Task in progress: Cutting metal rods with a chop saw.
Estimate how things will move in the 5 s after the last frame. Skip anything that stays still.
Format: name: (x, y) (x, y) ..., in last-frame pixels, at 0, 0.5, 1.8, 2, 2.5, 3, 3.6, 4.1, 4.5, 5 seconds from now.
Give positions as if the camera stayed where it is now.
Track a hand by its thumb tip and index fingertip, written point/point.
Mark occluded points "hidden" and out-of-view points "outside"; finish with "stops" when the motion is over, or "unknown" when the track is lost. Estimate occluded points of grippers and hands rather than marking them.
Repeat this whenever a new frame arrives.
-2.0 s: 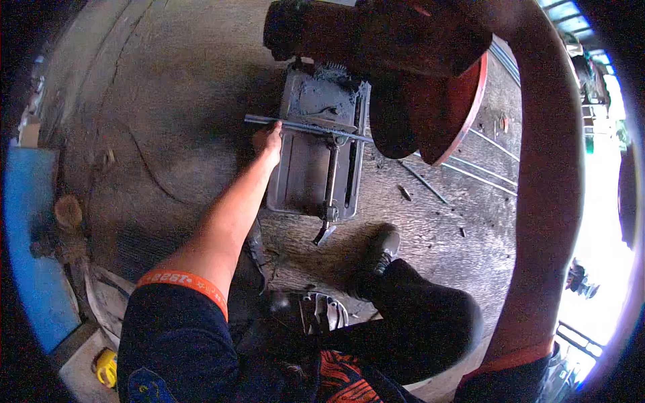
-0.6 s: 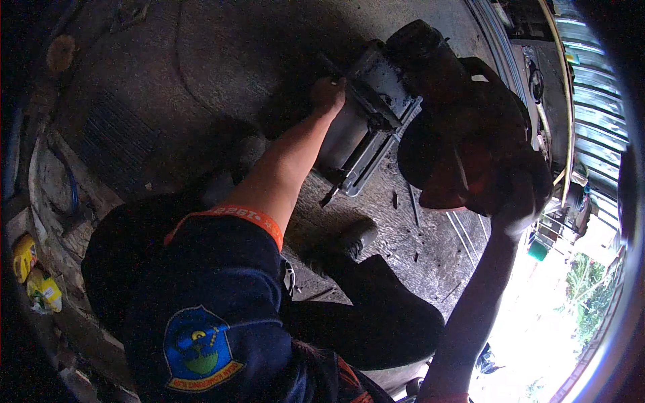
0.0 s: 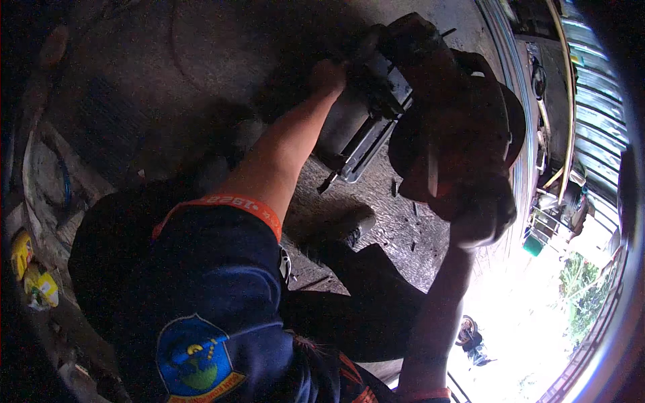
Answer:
red chop saw head: (453, 126) (434, 120) (436, 117) (436, 117) (436, 117) (436, 117) (433, 121) (431, 120) (433, 119) (435, 117)
short metal rod: (358, 73) (353, 66) (353, 66) (355, 66) (355, 65) (353, 66) (354, 66) (355, 66) (355, 66) (346, 62)
right hand: (474, 190)/(478, 187) (429, 209)/(427, 195) (434, 207)/(430, 200) (435, 204)/(432, 199) (438, 202)/(433, 198) (433, 208)/(431, 201) (433, 211)/(429, 207) (427, 216)/(422, 201) stops

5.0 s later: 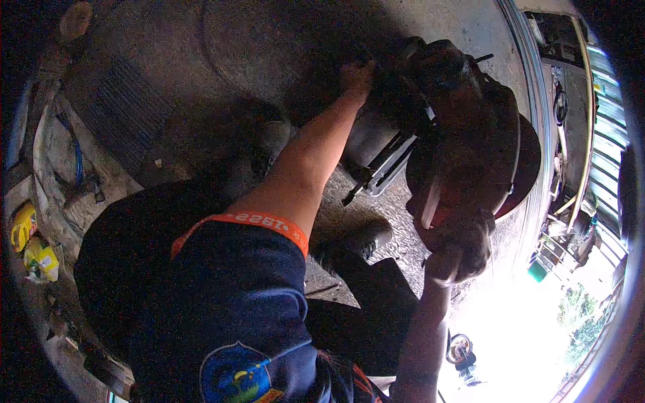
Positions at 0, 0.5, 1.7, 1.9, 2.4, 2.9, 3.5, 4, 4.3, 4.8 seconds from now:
red chop saw head: (468, 141) (468, 140) (532, 157) (529, 150) stops
short metal rod: (379, 71) (379, 70) (371, 80) (369, 80) (364, 76) (367, 78) (375, 83) (372, 83) (368, 80) (367, 77)
long metal rod: hidden hidden (446, 151) (446, 151) (446, 151) (426, 139) stops
left hand: (376, 65)/(370, 67) (377, 63)/(367, 62) (356, 63)/(353, 63) (352, 61)/(351, 63) (347, 56)/(347, 58) (351, 61)/(348, 65) (360, 63)/(354, 70) (358, 65)/(351, 68) (352, 61)/(349, 66) (353, 61)/(350, 63)
right hand: (456, 243)/(450, 230) (449, 236)/(451, 224) (588, 168)/(592, 165) (592, 164)/(594, 162) (508, 171)/(501, 171) (418, 155)/(423, 154) (428, 156)/(432, 156) stops

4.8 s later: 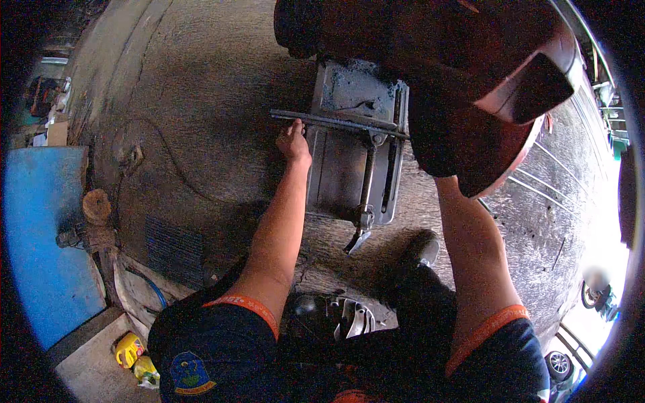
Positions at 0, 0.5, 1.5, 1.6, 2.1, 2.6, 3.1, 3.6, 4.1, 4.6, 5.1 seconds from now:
red chop saw head: (459, 60) (459, 60) (459, 60) (459, 60) (458, 47) (410, 102) (375, 123) (375, 132) (370, 133) (371, 133) (366, 136)
short metal rod: (321, 122) (322, 123) (322, 122) (323, 121) (332, 118) (333, 114) (330, 110) (324, 108) (322, 107) (324, 109) (318, 111)
left hand: (297, 120)/(300, 122) (299, 120)/(300, 123) (298, 119)/(301, 122) (297, 118)/(301, 121) (303, 116)/(306, 119) (312, 115)/(312, 118) (313, 110)/(310, 111) (314, 108)/(312, 110) (315, 110)/(315, 112) (316, 110)/(316, 111) (308, 110)/(307, 111)
right hand: (428, 138)/(432, 137) (430, 137)/(434, 138) (442, 121)/(444, 124) (464, 98)/(463, 100) outside (413, 205)/(409, 164) (384, 238)/(377, 236) (378, 236)/(370, 239) (378, 234)/(372, 240) (376, 236)/(374, 237) (374, 239)/(371, 243)

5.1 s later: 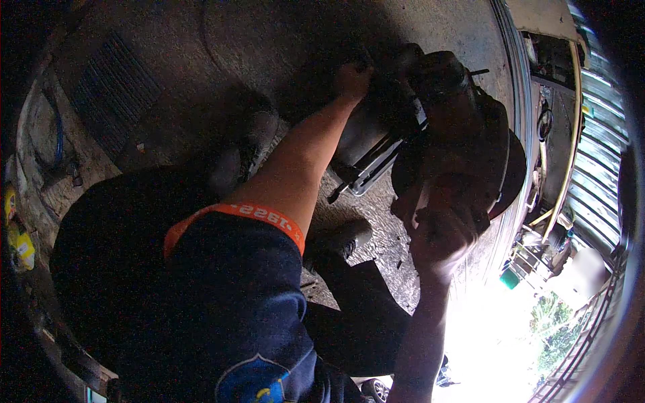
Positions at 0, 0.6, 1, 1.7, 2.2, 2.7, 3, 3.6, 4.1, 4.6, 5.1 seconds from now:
red chop saw head: (457, 147) (457, 147) (455, 149) (479, 161) (513, 177) (527, 167) (503, 150) stops
short metal rod: (376, 74) (378, 74) (377, 74) (372, 81) (364, 82) (366, 85) (364, 84) (363, 82) stops
long metal rod: (414, 148) (414, 148) (414, 148) (414, 148) (414, 148) (414, 148) (414, 148) (409, 144) (401, 144) stops
left hand: (372, 66)/(365, 64) (372, 70)/(362, 68) (370, 69)/(361, 64) (362, 69)/(357, 66) (353, 63)/(349, 65) stops
right hand: (432, 216)/(425, 217) (438, 217)/(439, 218) (431, 218)/(432, 216) (477, 222)/(498, 214) (543, 205)/(562, 197) (569, 191)/(573, 180) (524, 223)/(525, 215) (405, 153)/(407, 152) (401, 156)/(400, 156) (397, 157)/(400, 156) (404, 155)/(406, 153)

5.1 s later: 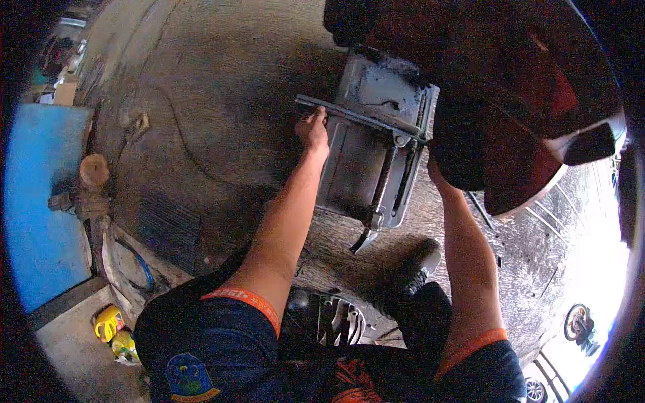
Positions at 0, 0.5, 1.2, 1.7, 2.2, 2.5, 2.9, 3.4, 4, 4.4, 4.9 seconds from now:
red chop saw head: (494, 71) (494, 71) (494, 70) (486, 77) (475, 94) (392, 151) (346, 160) (344, 159) (344, 164) (337, 168) (337, 168)
short metal rod: (341, 113) (342, 113) (349, 111) (353, 109) (351, 111) (351, 109) (348, 99) stops
long metal rod: (424, 142) (424, 143) (418, 154) (418, 154) (418, 154) hidden hidden hidden hidden hidden hidden
left hand: (320, 107)/(322, 114) (319, 108)/(322, 111) (326, 106)/(328, 106) (330, 105)/(331, 106) (330, 104)/(331, 105) (334, 104)/(334, 106) (337, 100)/(331, 102) (337, 99)/(333, 103) (337, 99)/(333, 99) (340, 98)/(333, 99) (342, 99)/(339, 102)
right hand: (434, 152)/(437, 147) (450, 143)/(451, 139) (515, 40)/(505, 27) (508, 26)/(493, 7) (515, 46)/(493, 7) (418, 202)/(421, 176) (413, 216)/(440, 209) (394, 223)/(411, 230) (393, 225)/(404, 234) (391, 221)/(407, 229) (390, 220)/(411, 220)

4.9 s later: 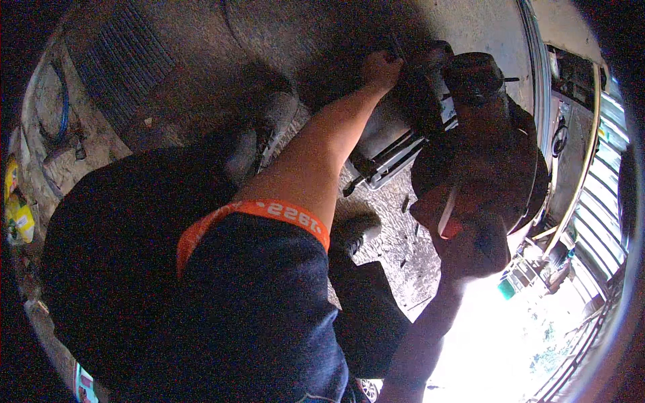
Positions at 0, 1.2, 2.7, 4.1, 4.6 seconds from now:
red chop saw head: (479, 156) (483, 154) (482, 157) (511, 180) (514, 203)
short metal rod: (405, 65) (405, 65) (405, 65) (374, 46) (308, 28)
left hand: (401, 62)/(392, 60) (401, 62)/(388, 57) (403, 58)/(390, 52) (355, 46)/(357, 30) (283, 32)/(275, 23)
right hand: (467, 209)/(474, 217) (465, 215)/(465, 219) (463, 214)/(463, 216) (450, 217)/(460, 220) (456, 210)/(460, 216)

